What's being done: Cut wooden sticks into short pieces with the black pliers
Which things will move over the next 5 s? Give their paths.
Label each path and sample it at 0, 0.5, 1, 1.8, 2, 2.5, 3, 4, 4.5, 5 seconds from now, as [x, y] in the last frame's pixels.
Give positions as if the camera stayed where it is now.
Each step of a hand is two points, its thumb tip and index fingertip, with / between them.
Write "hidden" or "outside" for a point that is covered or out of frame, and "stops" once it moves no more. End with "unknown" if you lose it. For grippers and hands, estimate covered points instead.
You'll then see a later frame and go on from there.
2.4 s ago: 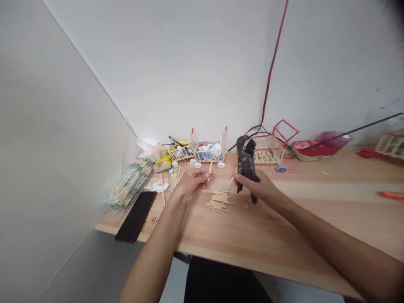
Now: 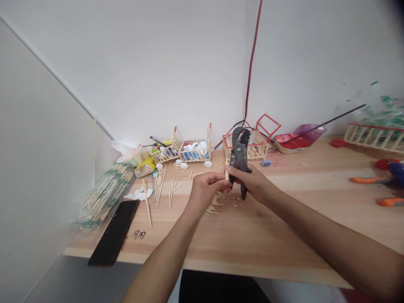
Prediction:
black pliers: [239, 157] [235, 157] [236, 160] [224, 171] [223, 176] [222, 176] [218, 178] [216, 180] [217, 180] [227, 161]
short wooden stick: [226, 173] [224, 167] [225, 168] [197, 170] [201, 172] [203, 176] [201, 179] stops
short wooden stick: [228, 174] [226, 168] [227, 170] [199, 171] [203, 172] [205, 177] [202, 180] stops
left hand: [232, 181]/[230, 182] [230, 177]/[227, 182] [229, 176]/[228, 183] [199, 178]/[201, 182] [204, 181]/[206, 184] [205, 184]/[206, 186] [203, 188]/[205, 190] [205, 189]/[205, 190] [205, 188]/[204, 189] [200, 185]/[200, 188]
right hand: [226, 167]/[230, 177] [222, 170]/[232, 179] [223, 172]/[230, 180] [223, 180]/[233, 189] [222, 184]/[235, 195] [220, 185]/[227, 195] [218, 189]/[233, 197] [215, 187]/[234, 198] [215, 187]/[233, 197] [226, 168]/[239, 183]

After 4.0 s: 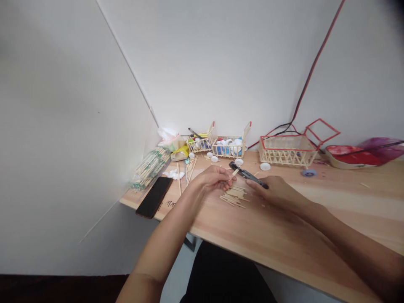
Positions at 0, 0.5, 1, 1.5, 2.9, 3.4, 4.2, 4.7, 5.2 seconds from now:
black pliers: [247, 175] [248, 175] [262, 160] [261, 159] stops
left hand: [235, 180]/[235, 181] [237, 179]/[234, 180] [230, 176]/[229, 179] [231, 180]/[235, 182] [234, 184]/[234, 185] [234, 185]/[236, 189] [242, 173]/[238, 175] stops
right hand: [246, 180]/[264, 195] [245, 180]/[262, 195] [261, 165]/[272, 183] stops

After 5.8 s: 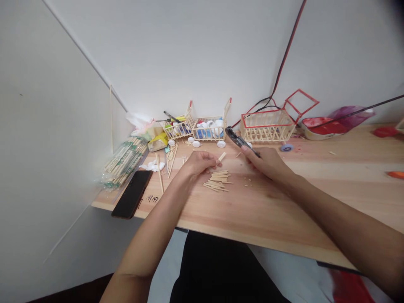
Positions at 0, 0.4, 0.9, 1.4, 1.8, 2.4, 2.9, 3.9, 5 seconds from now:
black pliers: [240, 141] [240, 142] [239, 142] [240, 141] [239, 142] [240, 142] [239, 142] [253, 137] [267, 132]
short wooden stick: [223, 157] hidden hidden hidden hidden hidden hidden [237, 151] [246, 152]
left hand: [221, 163]/[220, 164] [216, 170]/[217, 172] [209, 166]/[217, 166] [213, 167]/[221, 168] [217, 170]/[221, 172] [214, 167]/[216, 167] [199, 153]/[199, 156] [246, 156]/[236, 161] [198, 165]/[198, 165]
right hand: [241, 147]/[253, 164] [241, 147]/[253, 165] [241, 147]/[252, 165] [241, 147]/[251, 165] [241, 147]/[253, 165] [241, 147]/[255, 165] [241, 148]/[255, 165] [237, 148]/[243, 159] [245, 143]/[248, 150]

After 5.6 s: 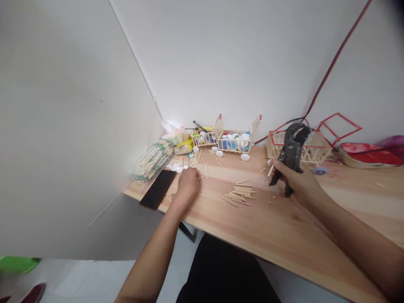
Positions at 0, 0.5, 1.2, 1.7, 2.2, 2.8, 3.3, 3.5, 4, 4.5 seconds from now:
black pliers: [283, 156] [272, 161] [276, 158] [274, 158] [271, 159] [271, 159] [274, 156] [279, 157] [275, 159] [285, 157]
short wooden stick: [262, 175] [253, 181] [259, 178] [261, 179] [260, 179] [258, 178] [251, 170] [249, 169] [246, 168] [261, 173]
short wooden stick: hidden [239, 178] [258, 177] [259, 179] [258, 178] [257, 178] [249, 169] hidden hidden hidden
left hand: [196, 179]/[199, 181] [244, 175]/[239, 177] [266, 179]/[258, 178] [267, 188]/[255, 183] [263, 188]/[253, 182] [264, 188]/[251, 184] [246, 176]/[245, 176] [234, 176]/[235, 178] [242, 172]/[244, 175] [234, 167]/[239, 169]

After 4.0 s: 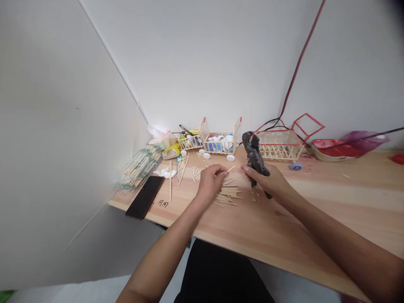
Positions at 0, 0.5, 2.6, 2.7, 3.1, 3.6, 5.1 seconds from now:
black pliers: [255, 159] [263, 156] [262, 156] [262, 156] [260, 157] [259, 154] [263, 152]
short wooden stick: [230, 169] [244, 173] [245, 172] [245, 172] [240, 174] [243, 175] [246, 172]
small bunch of short wooden sticks: hidden hidden hidden hidden [204, 157] [242, 167] [238, 168]
left hand: [227, 173]/[229, 176] [220, 169]/[224, 170] [180, 165]/[183, 164] unknown

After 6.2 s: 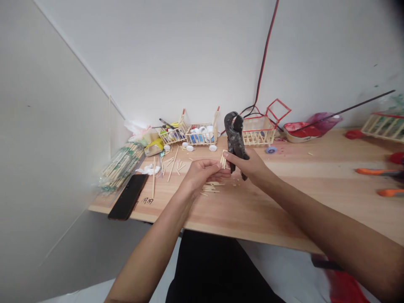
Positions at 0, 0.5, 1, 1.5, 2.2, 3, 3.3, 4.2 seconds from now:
black pliers: [235, 141] [236, 139] [237, 139] [235, 141] [242, 138] [237, 142] [239, 140] [245, 138]
left hand: [226, 164]/[223, 168] [226, 170]/[225, 169] [229, 165]/[228, 171] [231, 170]/[230, 172] [165, 153]/[165, 160] [228, 163]/[225, 163] [227, 163]/[224, 167] [206, 171]/[207, 177]
right hand: [222, 153]/[230, 162] [222, 153]/[230, 161] [224, 150]/[228, 159] [222, 153]/[229, 160] [225, 148]/[232, 157] [223, 152]/[230, 161] [226, 148]/[229, 157] [229, 145]/[231, 149]

